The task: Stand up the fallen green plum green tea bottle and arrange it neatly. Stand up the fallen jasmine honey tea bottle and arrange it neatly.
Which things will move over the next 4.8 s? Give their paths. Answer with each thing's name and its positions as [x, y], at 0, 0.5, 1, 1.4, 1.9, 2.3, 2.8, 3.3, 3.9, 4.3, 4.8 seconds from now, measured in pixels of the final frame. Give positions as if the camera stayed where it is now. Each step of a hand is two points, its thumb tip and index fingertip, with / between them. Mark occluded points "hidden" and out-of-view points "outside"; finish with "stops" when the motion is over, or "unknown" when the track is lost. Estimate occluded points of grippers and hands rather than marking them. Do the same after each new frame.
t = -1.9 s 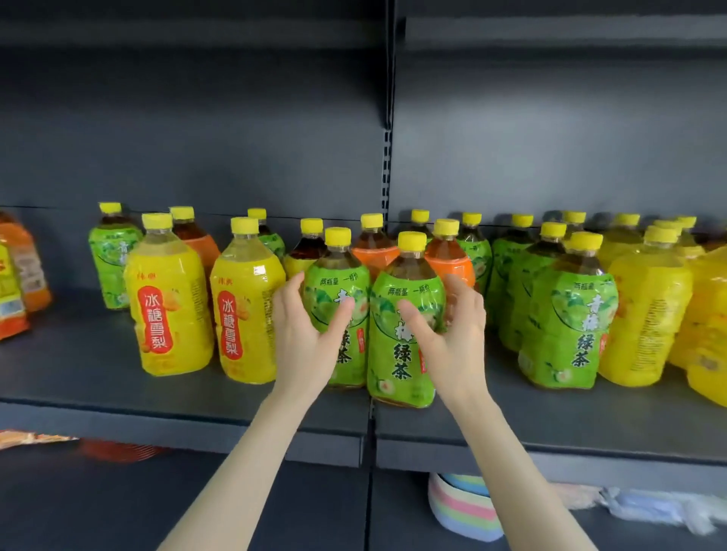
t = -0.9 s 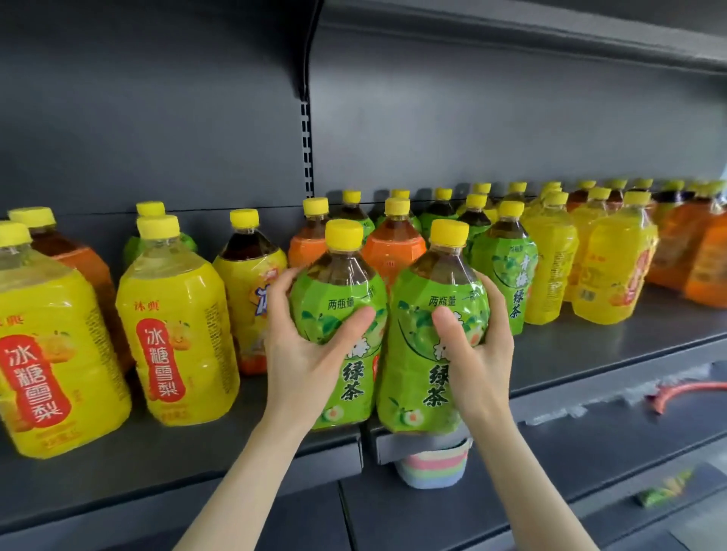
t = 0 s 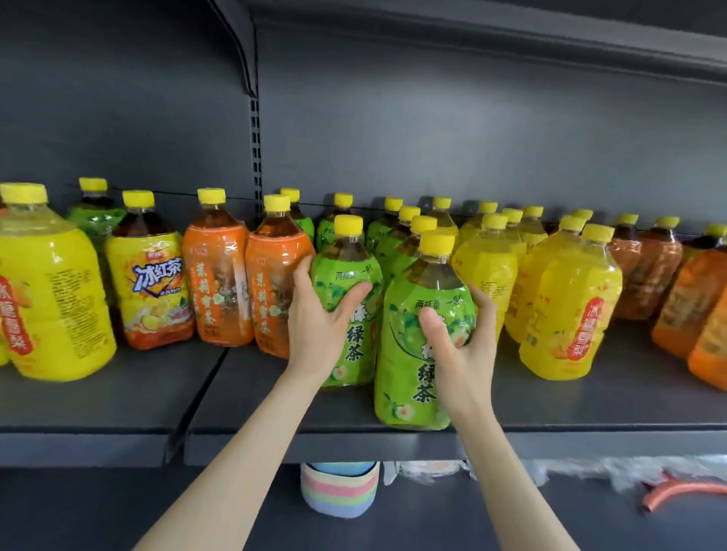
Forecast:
green plum green tea bottle: [346, 312] [350, 306] [349, 310] [343, 292] stops
green plum green tea bottle: [424, 341] [409, 332] stops
orange jasmine honey tea bottle: [219, 276] [219, 276] [219, 276] [219, 276] [219, 276] [195, 279] [162, 306] [171, 317] [610, 493] outside outside
orange jasmine honey tea bottle: [276, 284] [276, 284] [276, 284] [276, 284] [276, 284] [229, 283] [234, 309] [249, 322] outside outside outside
left hand: [370, 282]/[318, 248] [340, 278]/[313, 250] [339, 284]/[321, 269] [289, 307]/[295, 304] [198, 207]/[162, 184] [186, 199]/[183, 193] [158, 239]/[152, 211] [155, 282]/[162, 262] outside/[615, 400] outside outside/[704, 297]
right hand: [422, 309]/[459, 279] [408, 301]/[447, 277] [400, 305]/[449, 279] [401, 320]/[403, 313] [249, 227]/[303, 198] [223, 208]/[241, 216] [203, 265]/[275, 251] [223, 293]/[257, 288] outside outside outside

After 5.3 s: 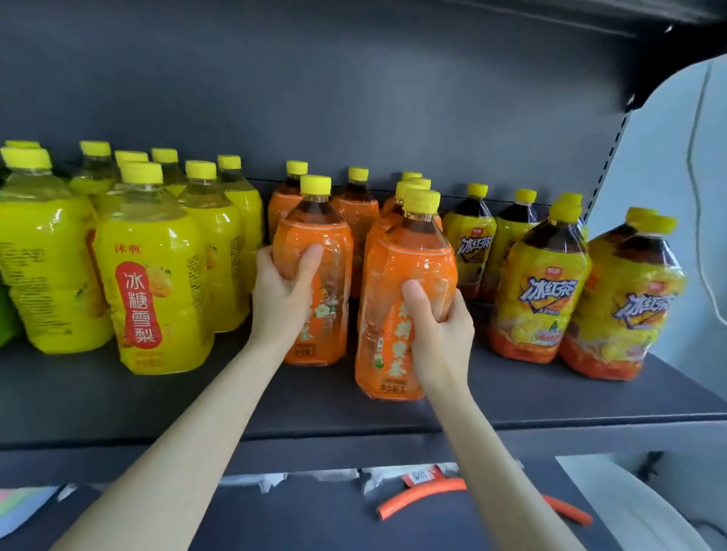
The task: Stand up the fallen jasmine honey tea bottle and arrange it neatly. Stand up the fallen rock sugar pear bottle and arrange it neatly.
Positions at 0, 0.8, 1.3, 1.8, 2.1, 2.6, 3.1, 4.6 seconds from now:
orange jasmine honey tea bottle: [312, 282] [295, 226] stops
orange jasmine honey tea bottle: [404, 307] [357, 303] [320, 282] [317, 272] stops
left hand: [315, 246]/[289, 233] [328, 274]/[319, 248] [311, 260]/[284, 233] [302, 271]/[290, 255] [181, 256]/[192, 269] outside outside outside
right hand: [405, 285]/[415, 279] [365, 280]/[373, 268] [394, 272]/[429, 247] [408, 276]/[423, 256] [307, 245]/[299, 249] outside outside outside

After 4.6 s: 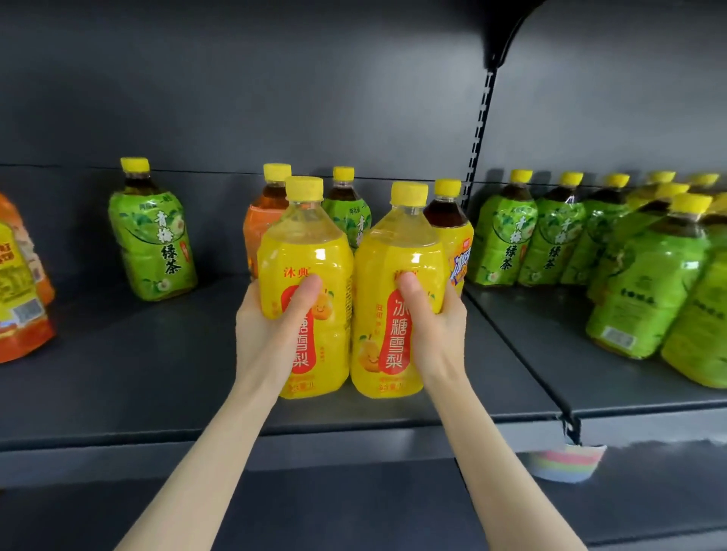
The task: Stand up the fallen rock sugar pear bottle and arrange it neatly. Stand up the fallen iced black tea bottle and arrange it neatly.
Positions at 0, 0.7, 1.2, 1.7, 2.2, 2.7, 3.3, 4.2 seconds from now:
yellow rock sugar pear bottle: [304, 301] outside outside outside outside outside outside outside
yellow rock sugar pear bottle: [398, 301] outside outside outside outside outside outside outside
left hand: [308, 282]/[297, 260] outside outside outside outside outside outside outside
right hand: [401, 275]/[404, 259] outside outside outside outside outside outside outside

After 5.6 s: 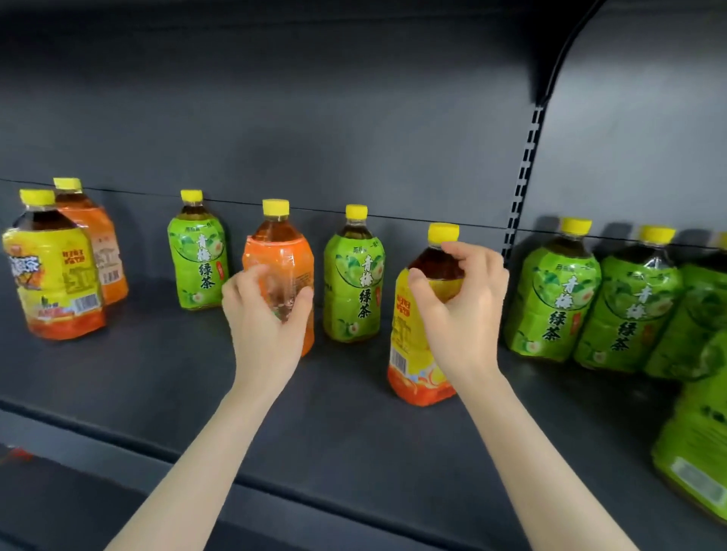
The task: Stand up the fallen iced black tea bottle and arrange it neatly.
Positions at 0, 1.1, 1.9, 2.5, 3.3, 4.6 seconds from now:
yellow-label iced black tea bottle: [426, 324] [305, 328] [145, 300] [142, 308] [452, 537] hidden
yellow-label iced black tea bottle: [55, 273] [55, 273] [58, 274] [53, 294] [283, 418] hidden
left hand: [306, 290]/[269, 266] [206, 302]/[200, 280] [57, 270]/[52, 258] [38, 296]/[62, 271] [263, 465]/[308, 364] unknown
right hand: [414, 272]/[439, 250] [273, 270]/[335, 249] [71, 269]/[149, 266] [72, 267]/[142, 275] [373, 494]/[447, 479] unknown

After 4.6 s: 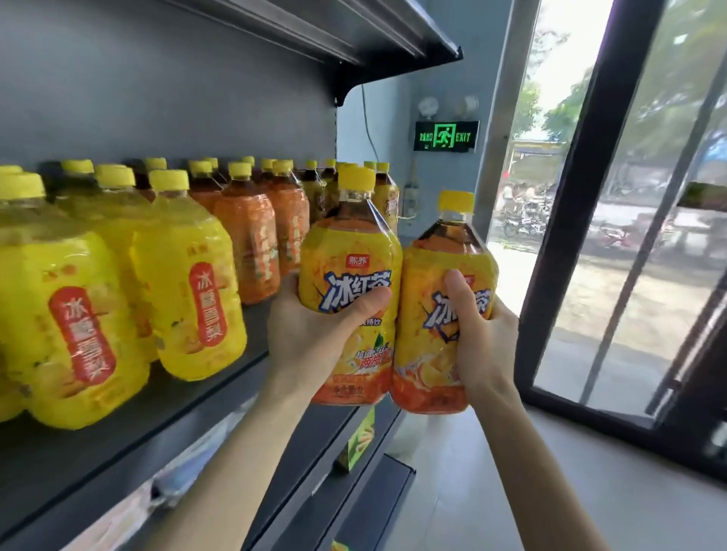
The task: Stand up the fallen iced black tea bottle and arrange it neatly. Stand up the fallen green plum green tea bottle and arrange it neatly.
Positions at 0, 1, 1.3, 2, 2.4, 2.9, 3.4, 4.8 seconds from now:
yellow-label iced black tea bottle: [443, 315] [399, 214] [399, 212] [382, 210] [383, 213] [383, 213] hidden hidden
yellow-label iced black tea bottle: [350, 298] [364, 217] [360, 215] [338, 216] [347, 212] [347, 212] hidden hidden
left hand: [386, 295]/[340, 266] [376, 207]/[347, 213] [370, 209]/[338, 207] [343, 212]/[313, 210] [360, 221]/[340, 216] [381, 213]/[385, 213] unknown
right hand: [448, 275]/[435, 292] [398, 200]/[389, 208] [399, 198]/[392, 201] [389, 198]/[381, 201] [391, 207]/[391, 193] [384, 199]/[377, 200] [94, 338]/[47, 318] unknown

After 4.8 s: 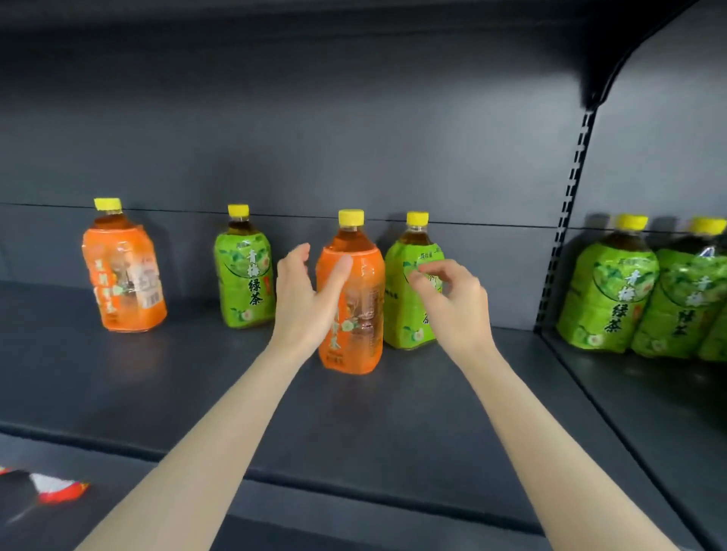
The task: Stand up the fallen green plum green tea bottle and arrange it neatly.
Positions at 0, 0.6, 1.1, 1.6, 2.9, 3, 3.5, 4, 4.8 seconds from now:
orange jasmine honey tea bottle: [351, 301] [341, 286] [338, 276] stops
green plum green tea bottle: [244, 274] [244, 274] [235, 258] [237, 280] outside outside outside outside outside
green plum green tea bottle: [411, 287] [409, 291] [347, 319] [310, 314] outside outside outside outside outside
left hand: [346, 257]/[312, 241] [346, 247]/[332, 232] [255, 273]/[219, 258] [242, 273]/[227, 263] outside outside outside outside outside/[717, 346]
right hand: [413, 270]/[414, 267] [399, 250]/[417, 244] [301, 270]/[358, 271] [277, 277]/[314, 268] unknown

